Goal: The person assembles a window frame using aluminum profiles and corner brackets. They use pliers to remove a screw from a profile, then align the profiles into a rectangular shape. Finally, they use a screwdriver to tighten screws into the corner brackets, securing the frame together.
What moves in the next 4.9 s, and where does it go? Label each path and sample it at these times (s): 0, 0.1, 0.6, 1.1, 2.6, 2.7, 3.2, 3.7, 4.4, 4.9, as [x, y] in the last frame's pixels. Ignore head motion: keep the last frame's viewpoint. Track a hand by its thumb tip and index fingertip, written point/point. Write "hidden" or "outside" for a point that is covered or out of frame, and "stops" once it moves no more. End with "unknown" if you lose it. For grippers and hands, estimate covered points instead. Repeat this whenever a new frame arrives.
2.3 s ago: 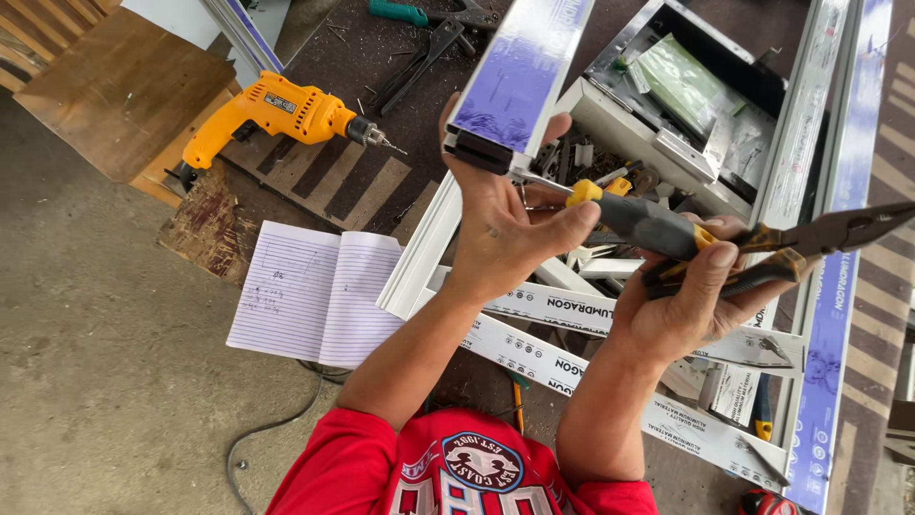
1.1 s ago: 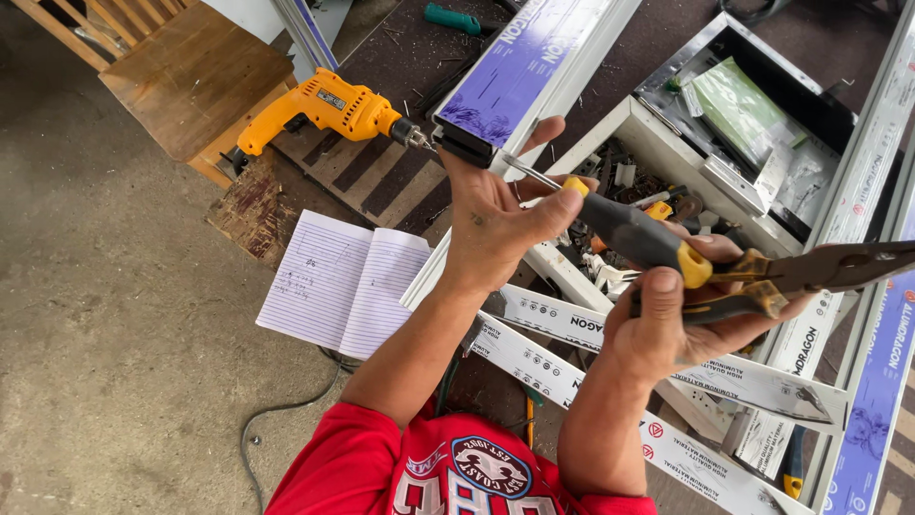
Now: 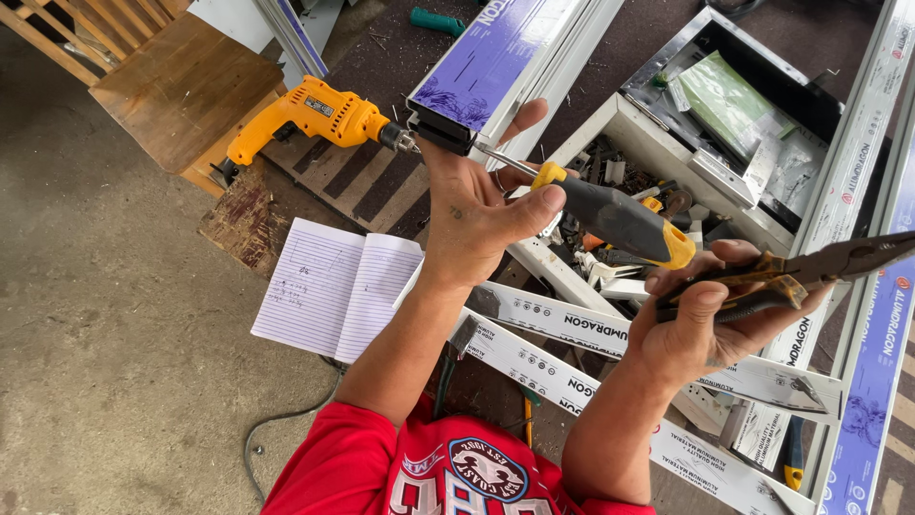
purple-film aluminum profile: [489, 60] [483, 63] [473, 66] [463, 57] [508, 48] [508, 45] [492, 48] [514, 46] [536, 53] [537, 50]
gray and yellow screwdriver: [592, 209] [587, 203] [577, 190] [550, 184] [601, 214] [601, 212] [583, 215] [593, 224] [647, 230] [641, 211]
long-nose pliers: [786, 276] [791, 285] [810, 301] [816, 325] [801, 285] [800, 289] [867, 430] [797, 319] [815, 312] [815, 288]
left hand: [556, 193]/[473, 91] [551, 190]/[465, 91] [537, 186]/[452, 93] [508, 173]/[426, 80] [562, 198]/[487, 84] [559, 196]/[485, 83] [543, 197]/[471, 75] [553, 202]/[474, 82] [590, 207]/[501, 94] [590, 186]/[492, 86]
right hand: [711, 294]/[825, 280] [722, 296]/[833, 286] [759, 307]/[861, 303] [722, 287]/[837, 297] [674, 270]/[830, 278] [671, 271]/[826, 280] [836, 397]/outside [687, 312]/[853, 332] [710, 296]/[877, 317] [702, 279]/[856, 297]

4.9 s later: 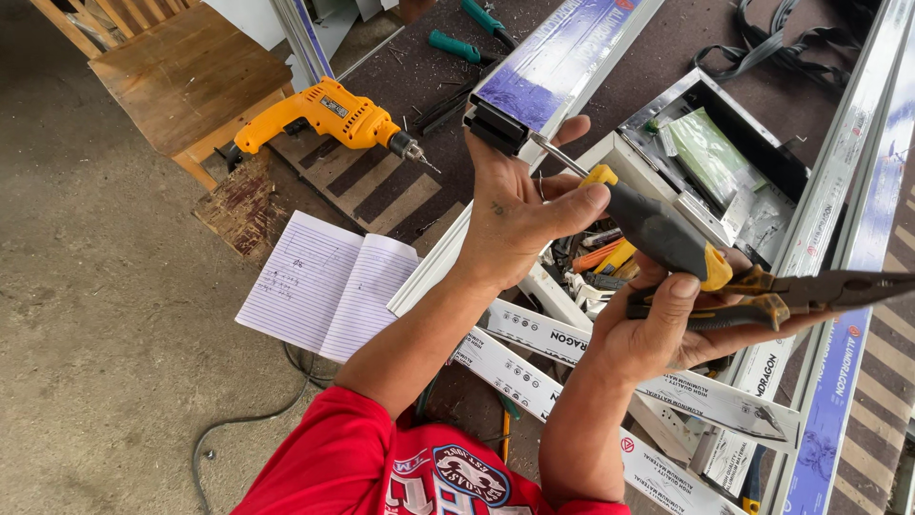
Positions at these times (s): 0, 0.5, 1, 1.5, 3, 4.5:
purple-film aluminum profile: [563, 66] [551, 59] [557, 42] [558, 38] [550, 34] [503, 142]
gray and yellow screwdriver: [638, 217] [626, 208] [625, 201] [624, 194] [643, 205] [721, 415]
long-nose pliers: [778, 298] [783, 292] [792, 273] [795, 272] [799, 280] [832, 485]
left hand: [597, 189]/[518, 93] [590, 185]/[513, 90] [583, 182]/[510, 87] [584, 175]/[506, 85] [594, 190]/[509, 78] [496, 194]/[497, 143]
right hand: [684, 282]/[810, 311] [685, 291]/[821, 310] [693, 252]/[852, 287] [696, 263]/[856, 284] [718, 266]/[838, 278] [802, 479]/[803, 458]

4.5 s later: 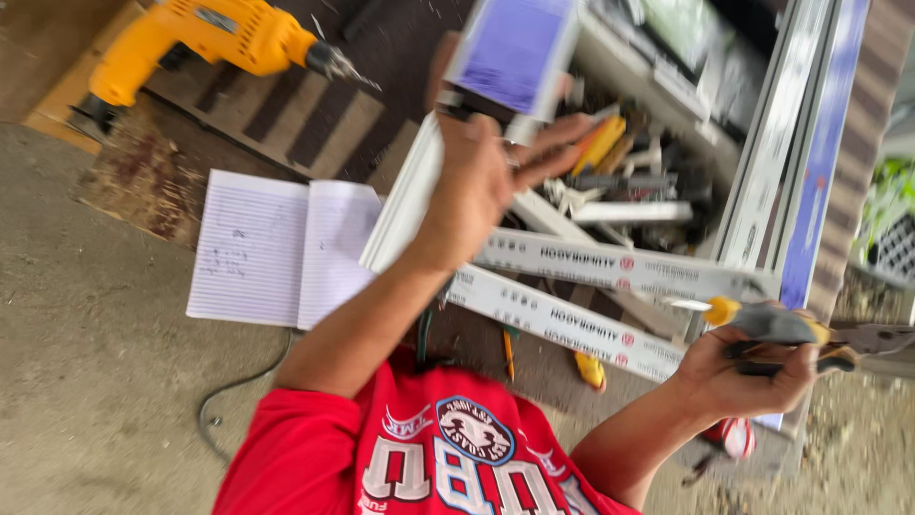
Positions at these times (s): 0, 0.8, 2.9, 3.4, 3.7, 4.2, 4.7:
purple-film aluminum profile: [512, 60] [404, 92] [450, 88] stops
gray and yellow screwdriver: [752, 319] [597, 396] [652, 406] stops
long-nose pliers: [836, 349] [636, 425] [863, 365] [892, 369] [798, 348] [666, 446] hidden
white aluminum profile with tape patch: [615, 266] [615, 266] hidden [593, 225] [669, 232] [724, 280] [693, 315]
left hand: [493, 126]/[474, 52] [351, 183]/[357, 188] unknown
right hand: [809, 349]/[807, 330] [619, 411]/[660, 428] [832, 360]/[846, 344] [863, 367]/[874, 352] [773, 345]/[788, 333] [651, 450]/[647, 408] [618, 406]/[621, 366]

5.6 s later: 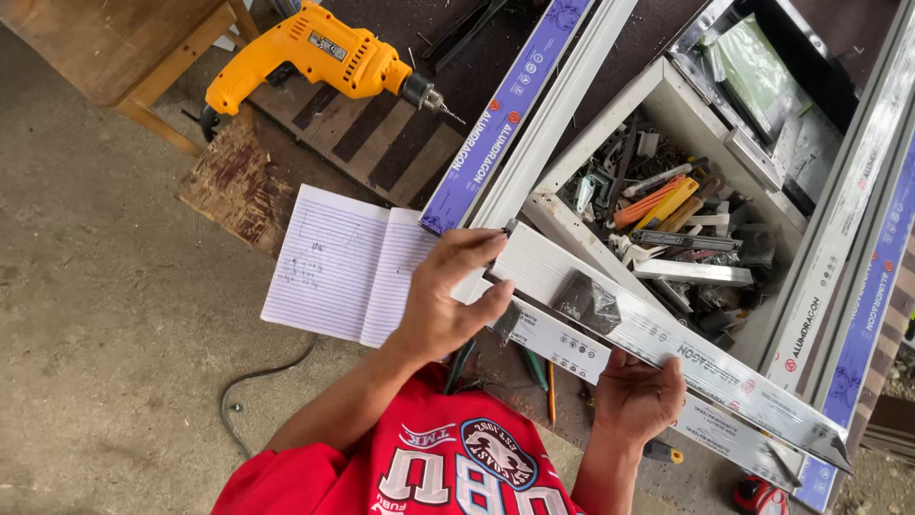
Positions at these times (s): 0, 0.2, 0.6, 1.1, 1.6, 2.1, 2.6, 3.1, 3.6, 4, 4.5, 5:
white aluminum profile with tape patch: [669, 343] [669, 352] [687, 368] [677, 371] [652, 356] [624, 360] [608, 327] [658, 328] [659, 316] [652, 320] [599, 319] [584, 310]
left hand: [505, 292]/[503, 248] [513, 272]/[512, 226] [512, 258]/[497, 221] [481, 224]/[474, 220] [470, 235]/[465, 229] [427, 206]/[432, 223] [451, 231]/[468, 191] [463, 218]/[473, 208] [490, 231]/[489, 208] [467, 219]/[470, 198] [452, 208]/[450, 198] [447, 191]/[445, 188]
right hand: [678, 361]/[666, 341] [678, 378]/[665, 353] [687, 395]/[688, 361] [672, 398]/[690, 370] [667, 404]/[698, 375] [653, 413]/[696, 387] [635, 405]/[670, 385] [675, 374]/[678, 343] [672, 359]/[665, 327] [666, 372]/[669, 341] [633, 392]/[674, 370] [624, 379]/[662, 355]

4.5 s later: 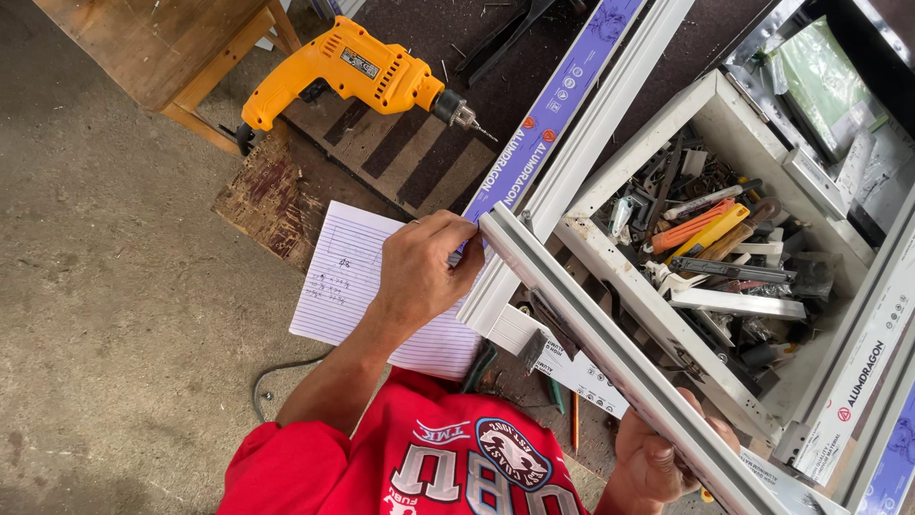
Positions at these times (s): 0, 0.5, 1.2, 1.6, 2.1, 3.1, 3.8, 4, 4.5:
purple-film aluminum profile: [552, 114] [552, 114] [544, 138] [532, 125] [538, 143] [585, 102] [594, 98] [583, 97] [585, 78]
white aluminum profile with tape patch: [629, 366] [613, 354] [727, 399] [697, 378] [678, 341] [712, 346] [750, 383] [758, 384] [771, 397]
left hand: [478, 241]/[476, 231] [474, 220]/[472, 217] [478, 233]/[464, 233] [446, 195]/[458, 170] [419, 165]/[446, 120] [471, 278]/[480, 124] [510, 326]/[505, 146] [523, 322]/[512, 153] [532, 317]/[522, 164]
right hand: [663, 442]/[709, 422] [653, 428]/[697, 406] [736, 424]/[728, 396] [695, 394]/[709, 357] [711, 369]/[733, 328] [764, 385]/[756, 340] [835, 449]/[827, 416] [841, 461]/[853, 428] [855, 466]/[890, 416]

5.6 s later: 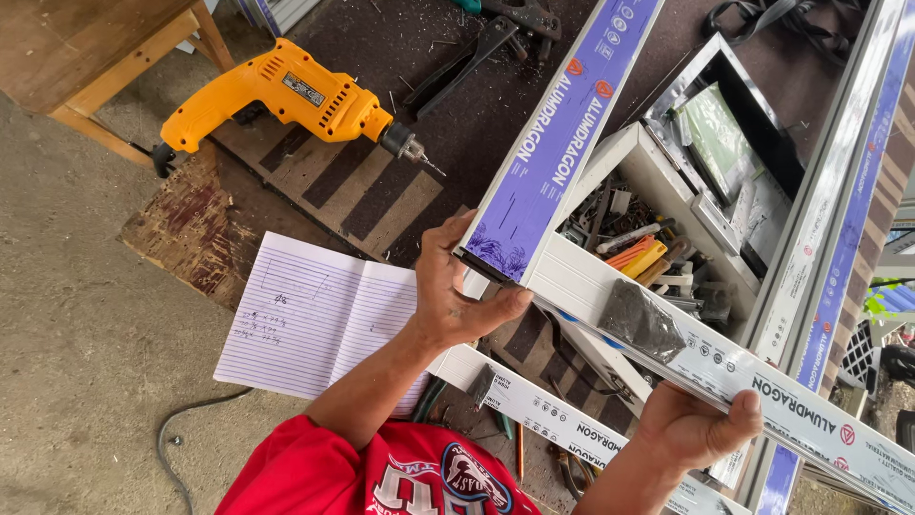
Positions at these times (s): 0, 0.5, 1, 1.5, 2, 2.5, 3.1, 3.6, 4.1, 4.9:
purple-film aluminum profile: [560, 137] [558, 137] [554, 134] [635, 102] [688, 85] [719, 71] [687, 89] [627, 117] [520, 175] [555, 161]
white aluminum profile with tape patch: [726, 372] [715, 363] [716, 372] [812, 329] [883, 263] [908, 219] [890, 237] [803, 260] [693, 364] [725, 364]
left hand: [526, 295]/[483, 220] [551, 316]/[479, 228] [550, 307]/[475, 219] [649, 306]/[550, 164] [734, 268]/[609, 92] [773, 252]/[639, 70] [741, 242]/[606, 70] [663, 254]/[553, 109] [529, 295]/[455, 208] [570, 326]/[493, 211]
right hand: [754, 395]/[754, 360] [741, 384]/[735, 347] [720, 389]/[715, 349] [888, 386]/[853, 301] outside outside outside outside [703, 366]/[677, 313] [741, 362]/[725, 317]

